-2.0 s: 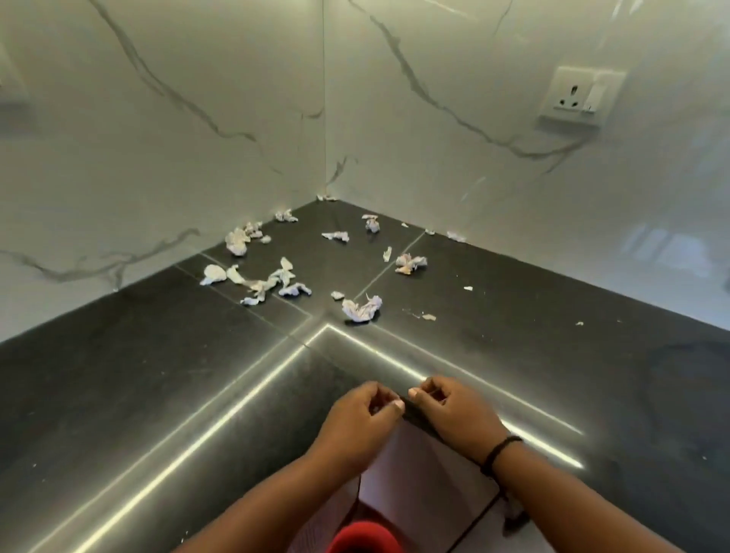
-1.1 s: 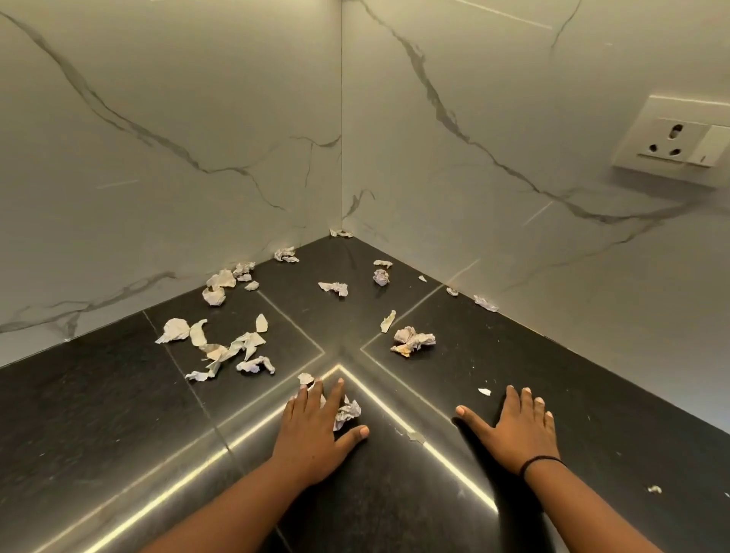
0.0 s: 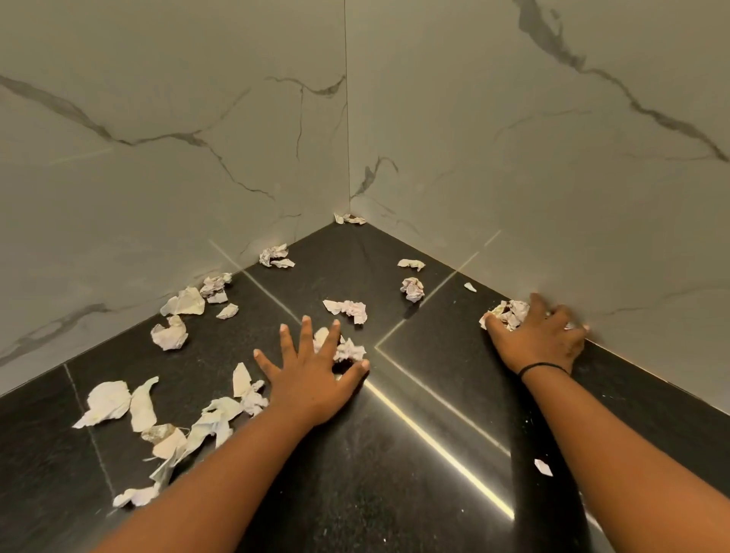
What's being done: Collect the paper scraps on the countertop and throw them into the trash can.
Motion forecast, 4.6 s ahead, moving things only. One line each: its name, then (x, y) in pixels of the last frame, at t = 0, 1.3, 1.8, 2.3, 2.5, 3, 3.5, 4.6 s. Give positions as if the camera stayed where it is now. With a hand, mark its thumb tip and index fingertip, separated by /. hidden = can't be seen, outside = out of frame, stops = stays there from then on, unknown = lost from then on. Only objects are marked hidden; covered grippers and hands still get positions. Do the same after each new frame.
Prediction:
crumpled paper scraps: (341, 348) (358, 379) (312, 525) outside outside outside outside hidden
crumpled paper scraps: (505, 315) (397, 367) (416, 495) outside outside outside outside hidden
left hand: (365, 360)/(337, 318) (360, 374)/(346, 387) outside outside unknown
right hand: (490, 316)/(534, 301) (397, 371)/(406, 360) (409, 541)/outside outside outside outside outside outside

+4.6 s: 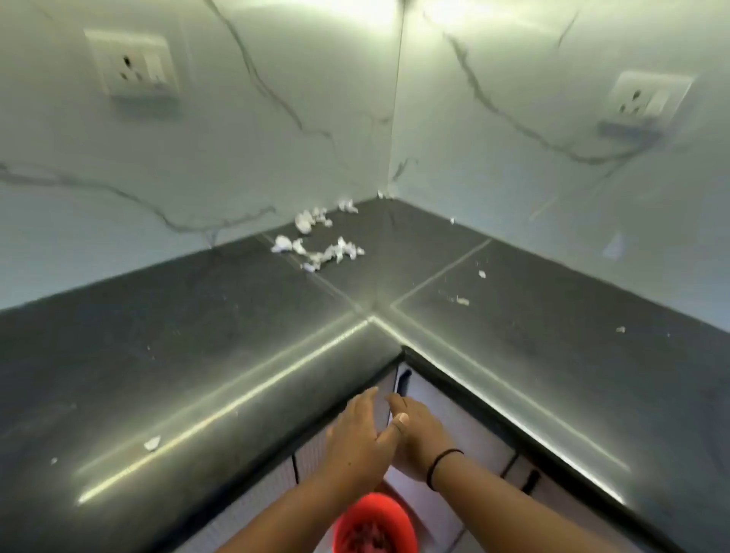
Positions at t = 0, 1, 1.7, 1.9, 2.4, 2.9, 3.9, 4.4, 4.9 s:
pile of torn white paper: (319, 252) (319, 252) (324, 249) (323, 240) (315, 229) (330, 220) (330, 270) (360, 296) (401, 453)
bunch of crumpled white paper: (311, 219) (311, 219) (311, 219) (311, 219) (320, 218) (331, 217) (376, 276) (411, 297) (416, 394)
left hand: (400, 410)/(373, 379) (318, 283)/(284, 274) (334, 258)/(311, 225) (331, 243)/(323, 228) (316, 226)/(312, 225) (336, 219)/(331, 205) (332, 262)/(326, 270) (364, 293)/(357, 303) (410, 444)/(397, 437)
right hand: (383, 430)/(383, 396) (390, 266)/(410, 252) (321, 253)/(321, 234) (325, 234)/(323, 233) (327, 211)/(349, 198) (334, 211)/(332, 209) (366, 262)/(374, 270) (400, 286)/(410, 299) (399, 383)/(414, 412)

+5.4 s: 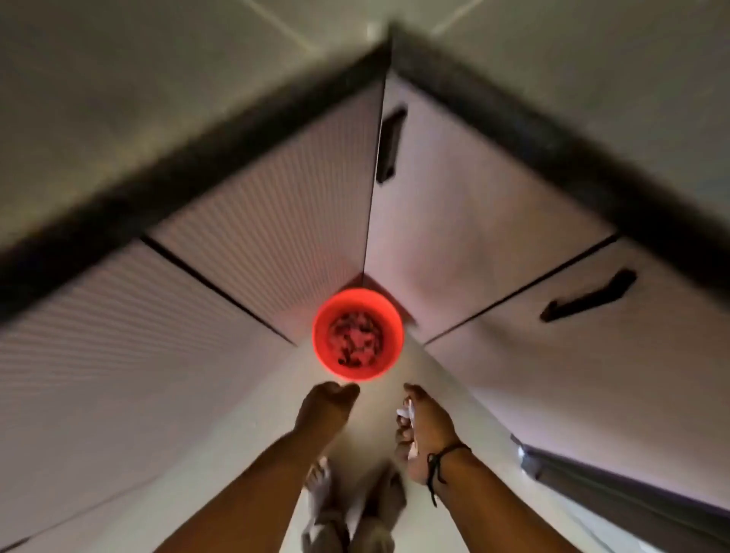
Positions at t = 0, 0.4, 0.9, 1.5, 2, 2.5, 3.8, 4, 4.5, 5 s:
pile of torn white paper: (355, 350) (354, 365) hidden hidden hidden hidden hidden hidden hidden hidden
bunch of crumpled white paper: (407, 424) (377, 361) hidden hidden hidden hidden hidden hidden hidden hidden
left hand: (356, 385)/(345, 411) (349, 334)/(356, 351) (341, 333)/(348, 337) (494, 127)/(413, 42) outside outside outside outside outside outside
right hand: (401, 384)/(406, 408) (385, 335)/(364, 349) (403, 333)/(392, 357) (413, 179)/(430, 155) outside outside outside outside outside outside

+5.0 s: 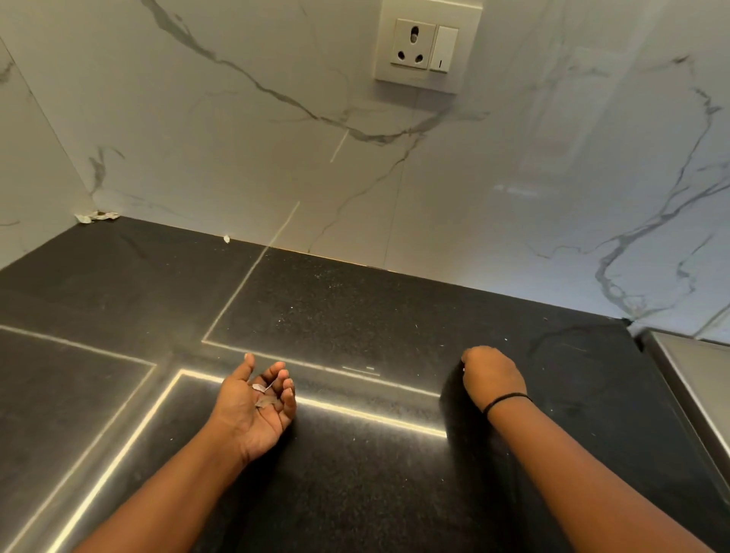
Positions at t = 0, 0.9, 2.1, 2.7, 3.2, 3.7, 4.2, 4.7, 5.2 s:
small paper bits: (263, 396) (182, 398) hidden hidden outside hidden hidden hidden hidden
small twisted paper scrap: (96, 217) (96, 217) (100, 216) hidden hidden (183, 472) outside outside hidden
left hand: (255, 352)/(283, 365) (175, 354)/(186, 365) outside outside outside (29, 544)/outside outside outside outside
right hand: (479, 364)/(470, 367) (169, 373)/(186, 369) (96, 214)/(87, 213) (97, 234)/(101, 237) (175, 360)/(176, 360) (171, 511)/(155, 534) outside outside outside

